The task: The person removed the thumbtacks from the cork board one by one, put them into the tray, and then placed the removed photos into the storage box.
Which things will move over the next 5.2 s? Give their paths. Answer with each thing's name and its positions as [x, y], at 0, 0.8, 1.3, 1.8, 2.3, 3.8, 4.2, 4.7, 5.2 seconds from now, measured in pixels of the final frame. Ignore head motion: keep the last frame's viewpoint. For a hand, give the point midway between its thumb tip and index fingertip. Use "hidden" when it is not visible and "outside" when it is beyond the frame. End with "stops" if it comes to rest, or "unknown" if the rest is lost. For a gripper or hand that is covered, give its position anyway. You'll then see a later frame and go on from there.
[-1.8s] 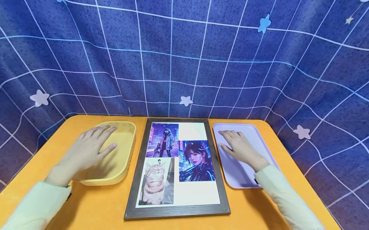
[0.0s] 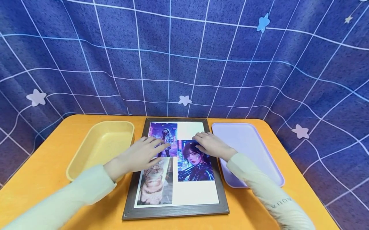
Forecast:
left hand: [163, 152] [176, 150] [181, 155] [182, 158] stops

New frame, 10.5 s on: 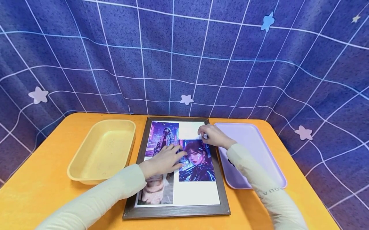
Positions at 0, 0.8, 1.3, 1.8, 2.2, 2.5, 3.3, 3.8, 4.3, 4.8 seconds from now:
small dark thumbtack: [202, 136] [223, 135] [226, 138] [227, 139] [227, 139] hidden hidden hidden hidden hidden
right hand: [197, 137] [218, 134] [222, 137] [223, 139] [222, 138] [220, 136] [207, 136] [202, 140] [201, 141] [199, 142]

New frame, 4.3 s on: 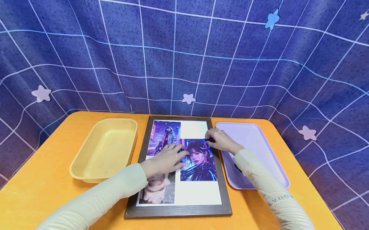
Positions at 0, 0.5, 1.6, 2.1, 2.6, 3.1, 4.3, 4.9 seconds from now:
left hand: [184, 159] [184, 159] [179, 155] [159, 146] [130, 138] [101, 133] [84, 146] [83, 147]

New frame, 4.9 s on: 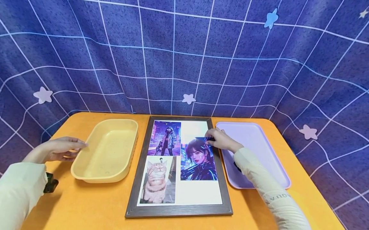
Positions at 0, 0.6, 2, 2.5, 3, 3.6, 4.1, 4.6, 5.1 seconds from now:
cyberpunk woman portrait photo: [198, 158] [199, 157] [199, 149] [193, 145] [193, 142] [181, 138] [166, 135] [146, 132] [125, 136]
right hand: [202, 141] [202, 138] [204, 126] [197, 122] [198, 119] [187, 115] [174, 113] [157, 111] [138, 113]

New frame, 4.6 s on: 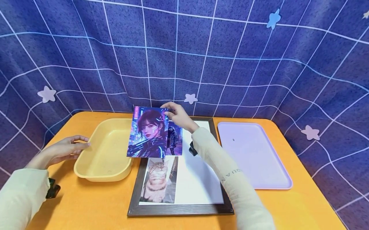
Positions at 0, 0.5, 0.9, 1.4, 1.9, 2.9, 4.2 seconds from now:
cyberpunk woman portrait photo: [148, 132] [127, 135] [115, 138] [111, 143] [113, 149] [113, 155] [113, 155]
left hand: [86, 144] [86, 145] [87, 145] [87, 145] [86, 145] [86, 145] [88, 134]
right hand: [159, 111] [141, 112] [129, 115] [124, 120] [123, 126] [125, 127] [152, 120]

